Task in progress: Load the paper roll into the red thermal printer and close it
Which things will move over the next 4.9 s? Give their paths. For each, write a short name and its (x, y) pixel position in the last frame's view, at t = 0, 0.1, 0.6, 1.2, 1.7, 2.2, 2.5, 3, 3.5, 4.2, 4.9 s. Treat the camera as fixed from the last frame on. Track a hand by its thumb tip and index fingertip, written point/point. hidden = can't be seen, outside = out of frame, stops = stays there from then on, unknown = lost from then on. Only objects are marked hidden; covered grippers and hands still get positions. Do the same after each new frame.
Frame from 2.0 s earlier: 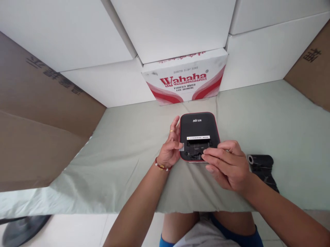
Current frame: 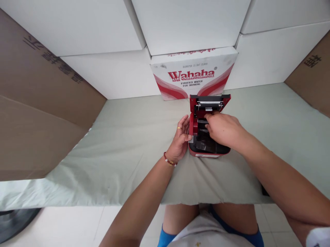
black paper roll with white core: (204, 127) (204, 126) (205, 126) (259, 149) (234, 159) stops
black paper roll with white core: (269, 154) (269, 154) (269, 154) (269, 154) (264, 157) (246, 139) (211, 121) (205, 126) (203, 124) (206, 128) (206, 128)
left hand: (193, 136)/(189, 115) (193, 136)/(189, 116) (193, 136)/(191, 117) (192, 136)/(191, 117) (194, 137)/(191, 118) (182, 128)/(186, 122) (208, 156)/(207, 141) (214, 157)/(221, 148) (214, 157)/(221, 148) (214, 158)/(223, 148) (217, 158)/(224, 152)
right hand: (209, 124)/(206, 122) (209, 124)/(207, 122) (205, 123)/(204, 122) (253, 150)/(246, 146) (261, 157)/(256, 151) (255, 151)/(242, 141) (215, 122)/(209, 117) (209, 122)/(202, 118) (213, 120)/(208, 117) (225, 103)/(220, 106) (228, 138)/(216, 132)

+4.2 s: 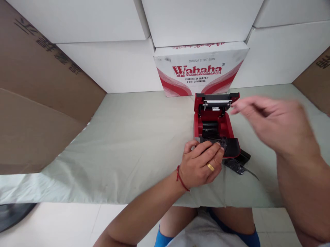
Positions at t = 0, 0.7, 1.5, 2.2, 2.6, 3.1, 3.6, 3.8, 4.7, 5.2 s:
black paper roll with white core: (240, 160) (240, 160) (240, 160) (240, 160) (240, 160) (240, 160) (240, 160) (240, 160) (261, 139) (207, 125)
black paper roll with white core: (210, 127) (210, 127) (210, 127) (210, 127) (208, 130) (207, 125) (277, 146) (261, 153) stops
left hand: (219, 160)/(229, 151) (222, 161)/(229, 155) (192, 137)/(184, 118) (199, 142)/(188, 113) (197, 138)/(193, 115) (191, 130)/(191, 118) (192, 121)/(178, 138) (194, 125)/(177, 138) (195, 128)/(180, 138) (193, 126)/(182, 138)
right hand: (234, 103)/(227, 106) (234, 140)/(221, 133) (232, 155)/(222, 147) (230, 162)/(223, 157) (215, 127)/(214, 131) (210, 126)/(208, 121) (268, 145)/(270, 145) (255, 146)/(250, 145) (259, 144)/(244, 131) (211, 124)/(208, 119)

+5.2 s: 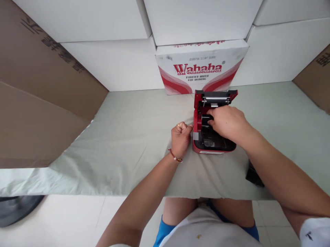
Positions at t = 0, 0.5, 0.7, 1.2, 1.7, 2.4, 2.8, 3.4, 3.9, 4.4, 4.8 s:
black paper roll with white core: (208, 121) (209, 123) (209, 123) (209, 123) (209, 123) (209, 123) (207, 124) (262, 145) (239, 160) stops
black paper roll with white core: (254, 173) (254, 173) (254, 173) (254, 173) (254, 173) (254, 173) (254, 173) (258, 157) (261, 147) (237, 135) (209, 122)
left hand: (194, 122)/(183, 134) (209, 150)/(212, 147) (207, 150)/(211, 149) (186, 132)/(194, 117) (196, 135)/(184, 110) (197, 135)/(191, 111) (197, 135)/(191, 111) (197, 134)/(196, 113) (196, 134)/(195, 113) (196, 133)/(193, 114) (211, 151)/(213, 137)
right hand: (212, 121)/(208, 116) (224, 100)/(222, 99) (231, 87)/(223, 84) (233, 135)/(221, 130) (223, 155)/(214, 148) (219, 121)/(214, 124) (207, 122)/(207, 123) (254, 150)/(255, 148) (262, 151)/(256, 145) (227, 136)/(221, 129) (215, 123)/(211, 118)

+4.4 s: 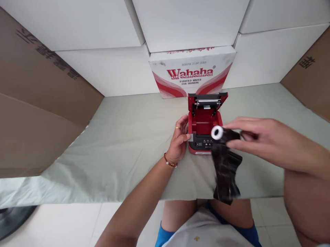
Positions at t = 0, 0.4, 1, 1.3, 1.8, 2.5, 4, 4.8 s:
black paper roll with white core: (235, 161) (235, 161) (235, 161) (235, 161) (235, 161) (235, 161) (235, 161) (223, 129)
black paper roll with white core: (225, 134) (202, 124) (201, 126) (201, 126) hidden hidden hidden (252, 149)
left hand: (190, 135)/(187, 117) (204, 152)/(206, 138) (211, 153)/(219, 146) (211, 155)/(222, 147) (211, 154)/(219, 150) (192, 137)/(182, 111) (181, 131)/(177, 131) (184, 135)/(181, 137)
right hand: (218, 136)/(213, 129) (208, 124)/(205, 119) (234, 88)/(230, 84) (224, 107)/(212, 109) (214, 138)/(207, 130) (211, 153)/(203, 146) unknown

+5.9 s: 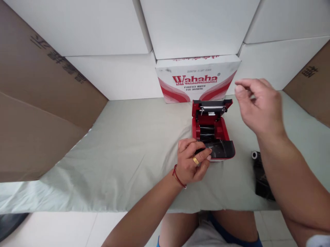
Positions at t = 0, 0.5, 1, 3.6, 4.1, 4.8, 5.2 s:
black paper roll with white core: (259, 157) (259, 157) (259, 157) (262, 157) (245, 158) (206, 128) (209, 132)
left hand: (207, 155)/(214, 151) (205, 155)/(209, 149) (186, 138)/(192, 132) (195, 142)/(194, 121) (196, 143)/(195, 120) (197, 142)/(195, 120) (199, 148)/(193, 127)
right hand: (232, 90)/(226, 93) (231, 136)/(218, 130) (230, 144)/(217, 136) (265, 157)/(256, 152) (252, 159)/(234, 149) (208, 130)/(203, 123) (226, 164)/(216, 158)

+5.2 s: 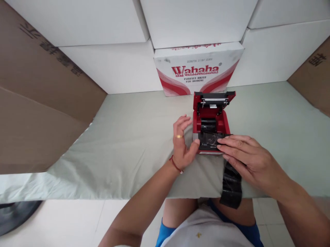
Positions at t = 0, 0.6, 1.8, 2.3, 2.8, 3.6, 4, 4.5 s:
black paper roll with white core: (208, 124) (208, 124) (208, 124) (208, 124) (208, 124) (208, 124) (205, 128) (265, 138)
left hand: (199, 141)/(194, 120) (216, 152)/(221, 147) (214, 157)/(219, 143) (197, 135)/(193, 115) (199, 130)/(188, 111) (198, 138)/(192, 115) stops
right hand: (226, 156)/(216, 150) (243, 107)/(240, 87) (232, 141)/(223, 131) (228, 154)/(219, 147) (225, 152)/(218, 148) (226, 139)/(219, 140) (204, 124)/(205, 127) (261, 142)/(256, 136)

